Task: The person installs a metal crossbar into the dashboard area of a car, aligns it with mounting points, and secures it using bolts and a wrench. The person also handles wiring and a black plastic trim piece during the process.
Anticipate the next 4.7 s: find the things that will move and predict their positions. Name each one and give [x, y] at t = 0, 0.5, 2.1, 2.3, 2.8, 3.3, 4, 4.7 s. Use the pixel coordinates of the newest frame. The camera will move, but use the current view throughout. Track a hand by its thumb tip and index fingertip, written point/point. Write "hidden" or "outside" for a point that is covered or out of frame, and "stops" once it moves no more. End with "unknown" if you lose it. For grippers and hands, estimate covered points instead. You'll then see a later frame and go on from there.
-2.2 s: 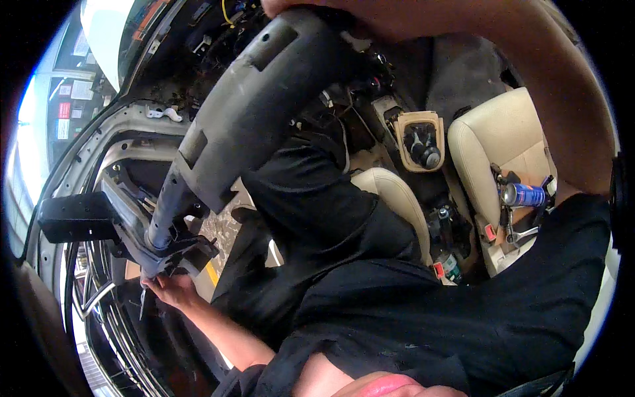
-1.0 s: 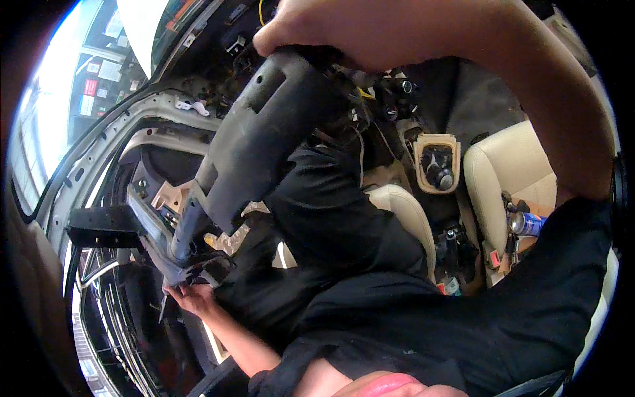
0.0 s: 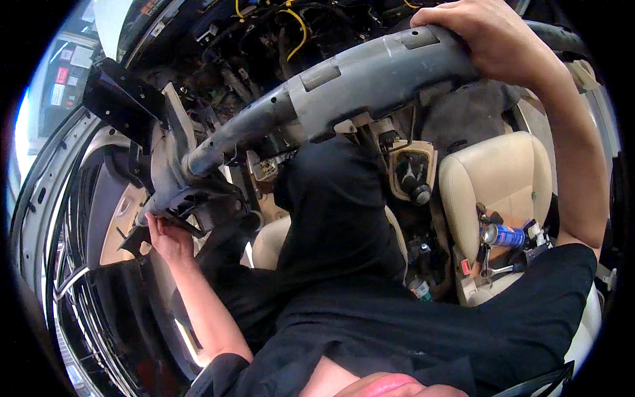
gray metal dashboard crossbar: [317, 99] [303, 82] [373, 185] [380, 189] [393, 196] [400, 188] [402, 212] [421, 249]
black control module with round knob: [355, 99] [355, 99] [355, 99] [355, 99] [347, 97] [351, 87] [352, 76] [357, 73]
left hand: [147, 213]/[159, 200] [153, 208]/[165, 198] [163, 221]/[179, 212] [161, 227]/[177, 218] [163, 234]/[179, 225] [163, 235]/[180, 227] [162, 232]/[179, 228] [161, 258]/[182, 244]
right hand: [469, 39]/[435, 16] [440, 13]/outside [389, 121]/[376, 108] [356, 90]/[341, 71] [359, 98]/[344, 78] [356, 85]/[341, 68] [359, 72]/[353, 52] [356, 64]/[356, 50]

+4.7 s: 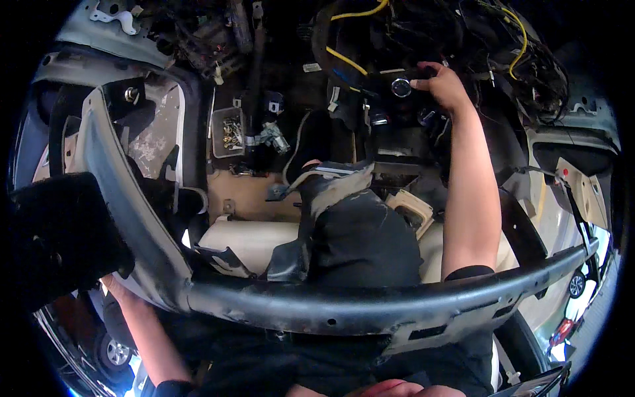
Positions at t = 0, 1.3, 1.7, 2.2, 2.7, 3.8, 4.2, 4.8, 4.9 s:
gray metal dashboard crossbar: [382, 311] [389, 273] [387, 257] [388, 203] [360, 86] [376, 15] outside outside outside
black control module with round knob: [402, 87] [402, 85] [419, 105] [435, 167] [411, 177] [421, 149] stops
left hand: [93, 261]/[116, 232] [102, 252]/[120, 219] [103, 228]/[121, 208] [95, 203]/[114, 186] [90, 176]/[110, 165] [90, 106]/[113, 103] [113, 43]/[131, 52] [117, 32]/[142, 49] [119, 35]/[144, 52]
right hand: [414, 84]/[420, 65] [419, 92]/[405, 64] [428, 126]/[432, 78] [436, 181]/[442, 147] [421, 194]/[430, 157] [548, 100]/[523, 62] [539, 64]/[519, 46] [555, 69]/[503, 28] [559, 76]/[505, 30]

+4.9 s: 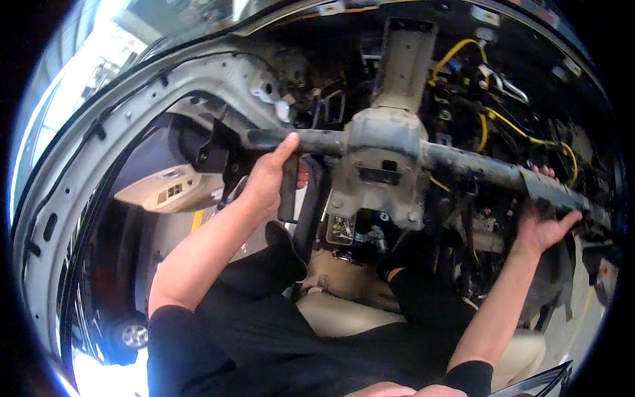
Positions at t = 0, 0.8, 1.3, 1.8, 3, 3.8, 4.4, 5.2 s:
gray metal dashboard crossbar: [484, 169] [478, 197] [476, 204] [459, 200] [458, 192] [453, 178] [455, 167] [479, 176]
wiring harness with yellow cable and blue connector: [456, 79] [456, 79] [457, 81] [460, 84] [462, 79] [478, 111] stops
left hand: [293, 134]/[307, 154] [366, 87]/[369, 77] [378, 68]/[380, 59] [382, 29]/[374, 51] [397, 55]/[376, 31] [289, 162]/[259, 187] [280, 146]/[294, 160] [279, 158]/[297, 168]
right hand: [584, 211]/[555, 173] [571, 217]/[551, 185] [570, 225]/[555, 190] [563, 220]/[549, 192] [558, 204]/[541, 182] [557, 192]/[538, 174] [555, 187]/[538, 168] [571, 190]/[547, 164]

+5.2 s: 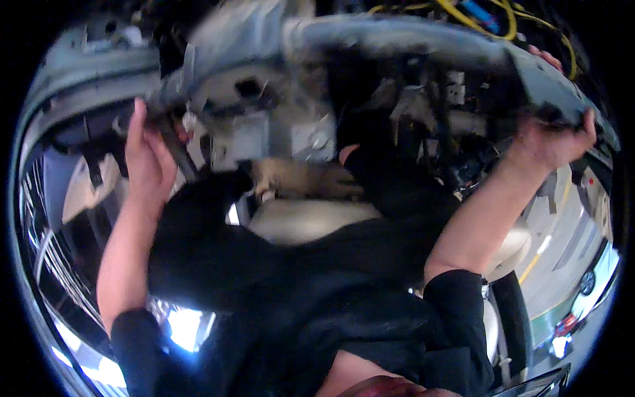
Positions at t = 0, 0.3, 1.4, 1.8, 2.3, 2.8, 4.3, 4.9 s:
gray metal dashboard crossbar: [442, 42] [423, 50] [473, 12] outside [458, 7] [464, 10] [439, 3] outside
left hand: [135, 107]/[163, 102] [129, 101]/[161, 94] [130, 6]/[158, 12] outside/[186, 7] [158, 15]/[183, 23] [153, 21]/[181, 37] [155, 21]/[179, 40] [158, 18]/[182, 35]
right hand: [585, 104]/[542, 46] [584, 129]/[543, 50] [589, 110]/[565, 54] [576, 83]/[554, 38] [566, 85]/[527, 56] [529, 47]/[489, 5] [488, 32]/[468, 17] [474, 21]/[454, 10]

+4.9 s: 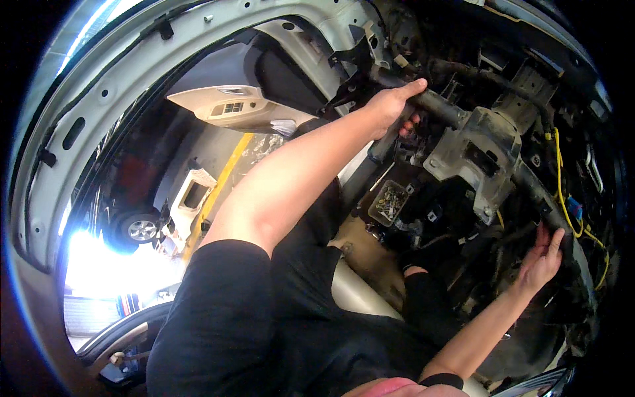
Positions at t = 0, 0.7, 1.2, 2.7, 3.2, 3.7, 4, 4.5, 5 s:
gray metal dashboard crossbar: [549, 208] [538, 197] [571, 239] [563, 209] stops
black control module with round knob: [500, 318] [500, 318] [500, 318] [500, 318] [508, 308] [491, 330] [482, 326] stops
multicolored wire bundle with connectors: hidden [538, 274] [538, 274] [538, 274] [538, 274] [538, 274] [539, 275] [536, 313] [461, 339]
left hand: [424, 83]/[422, 107] [417, 70]/[413, 95] [416, 72]/[414, 93] [420, 74]/[404, 102] [474, 294]/[480, 266] [478, 322]/[489, 297] [473, 324]/[487, 299] [474, 324]/[491, 290] [485, 299]/[487, 291]
right hand: [562, 233]/[556, 220] [560, 310]/[558, 300] unknown

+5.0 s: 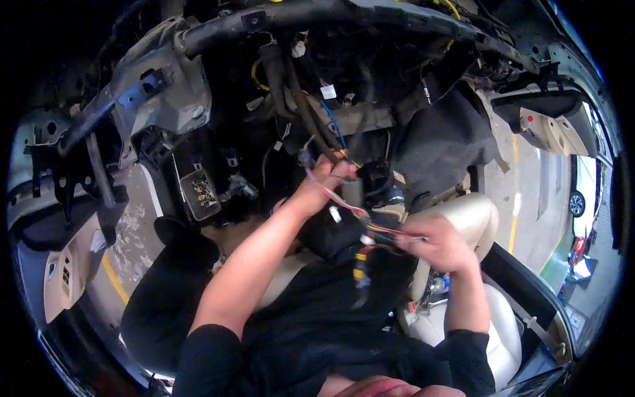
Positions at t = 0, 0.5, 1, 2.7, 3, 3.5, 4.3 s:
wiring harness with yellow cable and blue connector: outside outside outside outside outside outside [126, 69]
multicolored wire bundle with connectors: [367, 223] [358, 199] [363, 190] hidden [400, 141] stops
left hand: [348, 165]/[347, 154] [332, 157]/[333, 156] [303, 156]/[336, 159] [317, 148]/[310, 140] outside outside [129, 65]/[158, 36]
right hand: [403, 241]/[403, 239] [424, 138]/[432, 122] [391, 128]/[406, 109] [352, 89]/[357, 66] [313, 56]/[321, 40] [334, 42]/[341, 23] [339, 66]/[330, 66]

